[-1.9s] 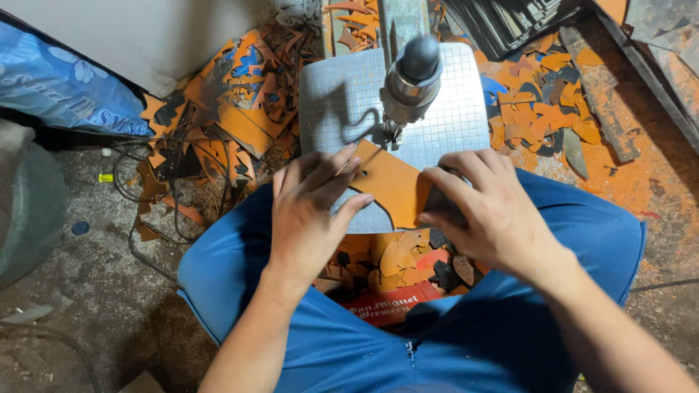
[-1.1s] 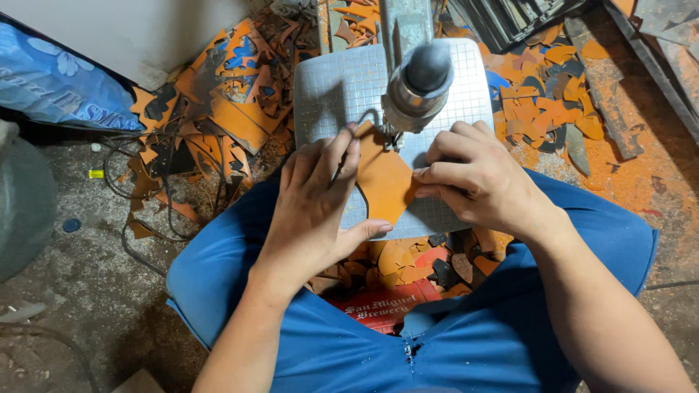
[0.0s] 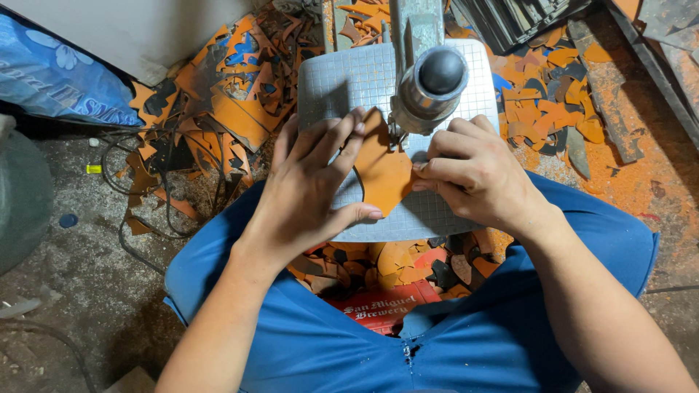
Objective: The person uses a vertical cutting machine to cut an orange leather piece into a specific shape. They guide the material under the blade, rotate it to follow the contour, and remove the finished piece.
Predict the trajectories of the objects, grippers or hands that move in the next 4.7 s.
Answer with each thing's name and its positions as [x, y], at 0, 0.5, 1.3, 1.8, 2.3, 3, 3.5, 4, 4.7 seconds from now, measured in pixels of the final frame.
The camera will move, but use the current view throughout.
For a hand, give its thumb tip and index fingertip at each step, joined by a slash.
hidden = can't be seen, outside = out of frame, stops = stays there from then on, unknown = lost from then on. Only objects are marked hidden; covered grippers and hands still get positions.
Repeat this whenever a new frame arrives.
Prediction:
curved orange leather piece: [381, 168] [380, 162] [379, 159] [378, 157] [380, 155] [380, 153] [378, 150] stops
left hand: [380, 217]/[357, 128] [371, 215]/[366, 126] [365, 213]/[366, 121] [365, 211]/[366, 118] [371, 209]/[364, 117] [371, 208]/[358, 118] [372, 203]/[359, 114] [375, 205]/[358, 113] [383, 200]/[360, 111]
right hand: [427, 182]/[422, 179] [422, 182]/[423, 180] [417, 183]/[418, 177] [420, 179]/[416, 174] [428, 175]/[419, 174] [423, 171]/[418, 166] [413, 198]/[418, 167] [415, 191]/[420, 164] [414, 185]/[417, 155]

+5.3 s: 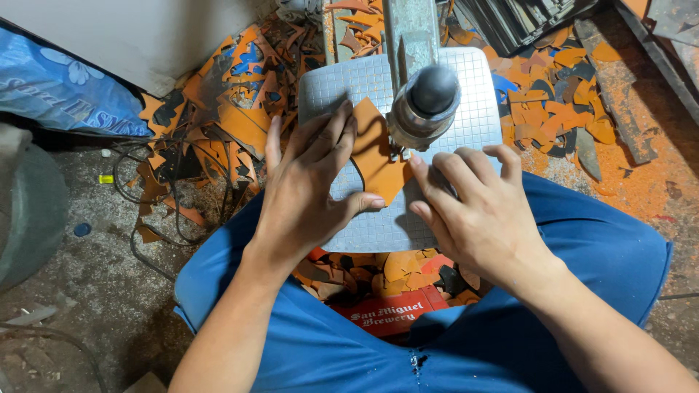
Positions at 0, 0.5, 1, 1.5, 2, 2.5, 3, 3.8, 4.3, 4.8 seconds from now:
curved orange leather piece: [377, 155] [376, 151] [375, 149] [375, 147] [374, 146] [372, 144] [371, 142] [370, 139] [368, 135] [367, 133]
left hand: [383, 210]/[357, 121] [383, 205]/[352, 114] [384, 202]/[350, 115] [388, 200]/[348, 113] [387, 198]/[348, 114] [389, 197]/[348, 112] [390, 194]/[346, 113] [391, 188]/[346, 115] stops
right hand: [418, 207]/[413, 164] [415, 203]/[415, 169] [415, 199]/[413, 163] [415, 196]/[415, 160] [415, 193]/[416, 160] [416, 190]/[415, 158] [417, 186]/[414, 154] [416, 180]/[413, 154] [416, 178]/[416, 157] [416, 173]/[421, 157]

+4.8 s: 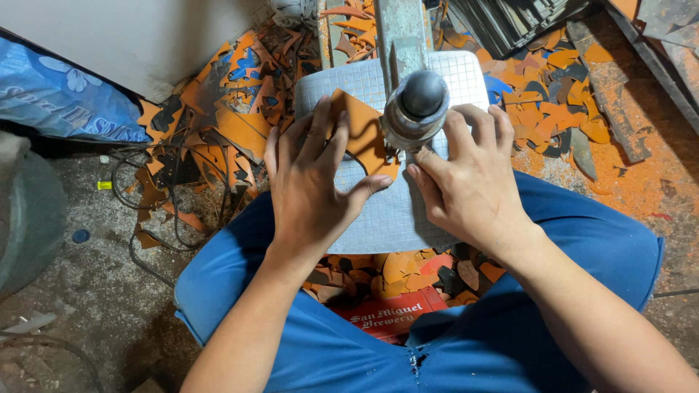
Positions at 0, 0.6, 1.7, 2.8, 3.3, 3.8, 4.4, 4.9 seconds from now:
curved orange leather piece: [364, 134] [361, 127] [358, 122] [354, 116] [346, 172] [349, 178] [389, 205] [406, 206]
narrow orange leather offcut: hidden hidden hidden hidden [440, 164] [434, 257] hidden hidden
left hand: [391, 184]/[344, 117] [389, 183]/[363, 125] [387, 175]/[361, 120] [384, 174]/[356, 117] [354, 203]/[345, 165] [340, 203]/[338, 172] [370, 233]/[365, 191] [359, 227]/[360, 203]
right hand: [413, 173]/[417, 157] [415, 167]/[417, 152] [413, 161]/[416, 150] [423, 155]/[428, 139] [455, 185]/[453, 163] [445, 275]/[442, 265] [413, 239]/[411, 192] [461, 211]/[461, 179]

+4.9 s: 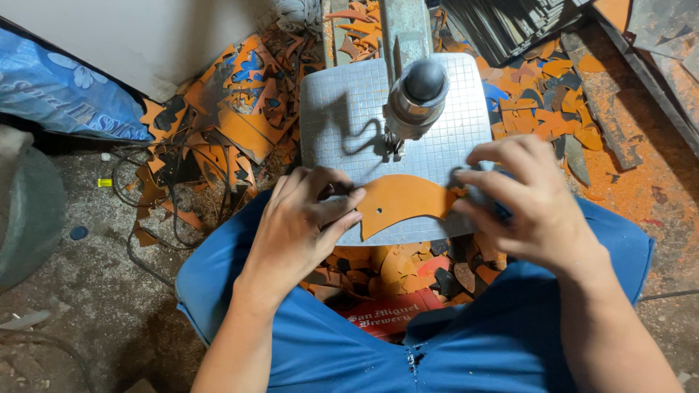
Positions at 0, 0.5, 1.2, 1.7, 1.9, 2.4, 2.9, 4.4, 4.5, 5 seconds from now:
curved orange leather piece: [405, 200] [405, 200] [417, 179] [419, 166] [418, 164] [417, 161] stops
left hand: [359, 220]/[361, 196] [373, 240]/[364, 193] [399, 232]/[376, 189] [388, 202]/[386, 188] [390, 196]/[388, 187] [394, 195]/[392, 187] [394, 193]/[390, 186] [395, 186]/[391, 177] stops
right hand: [459, 205]/[459, 173] [454, 212]/[453, 192] [439, 198]/[439, 156] [446, 176]/[429, 141] [445, 172]/[428, 135] [430, 184]/[429, 137] [421, 190]/[426, 136] [418, 184]/[428, 132] stops

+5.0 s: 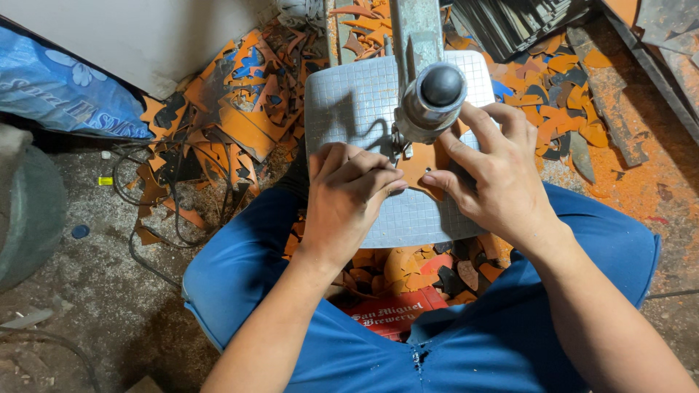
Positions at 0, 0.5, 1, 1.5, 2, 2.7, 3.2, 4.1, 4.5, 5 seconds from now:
left hand: [403, 186]/[396, 177] [404, 185]/[396, 175] [402, 180]/[395, 177] [401, 176]/[378, 171] [401, 178]/[375, 168] [396, 175]/[371, 165] [390, 168]/[363, 161] [397, 197]/[379, 156] [390, 195]/[382, 153] [386, 184]/[385, 151]
right hand: [425, 181]/[439, 136] [425, 179]/[440, 135] [423, 178]/[438, 136] [421, 177]/[437, 135] [440, 184]/[444, 146] [432, 185]/[441, 141] [425, 190]/[445, 129] [441, 186]/[444, 157] [432, 190]/[442, 168] [423, 197]/[439, 177]

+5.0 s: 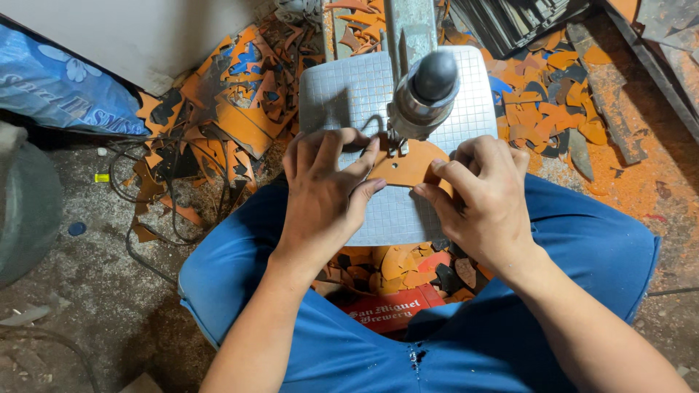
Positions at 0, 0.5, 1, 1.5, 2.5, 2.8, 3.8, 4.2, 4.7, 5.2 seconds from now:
curved orange leather piece: [413, 164] [414, 164] [416, 161] [417, 157] [418, 152] [418, 151] stops
left hand: [381, 181]/[380, 147] [383, 181]/[378, 146] [386, 179]/[377, 145] [390, 179]/[379, 143] [389, 174]/[376, 147] [389, 172]/[376, 143] [391, 167]/[379, 130] [389, 164]/[379, 126] [388, 165]/[380, 126] [380, 160]/[382, 124]
right hand: [418, 193]/[434, 173] [418, 191]/[434, 169] [422, 185]/[434, 166] [425, 179]/[436, 159] [425, 174]/[435, 152] [425, 171]/[436, 151] [427, 166]/[438, 147] [428, 162]/[437, 145] stops

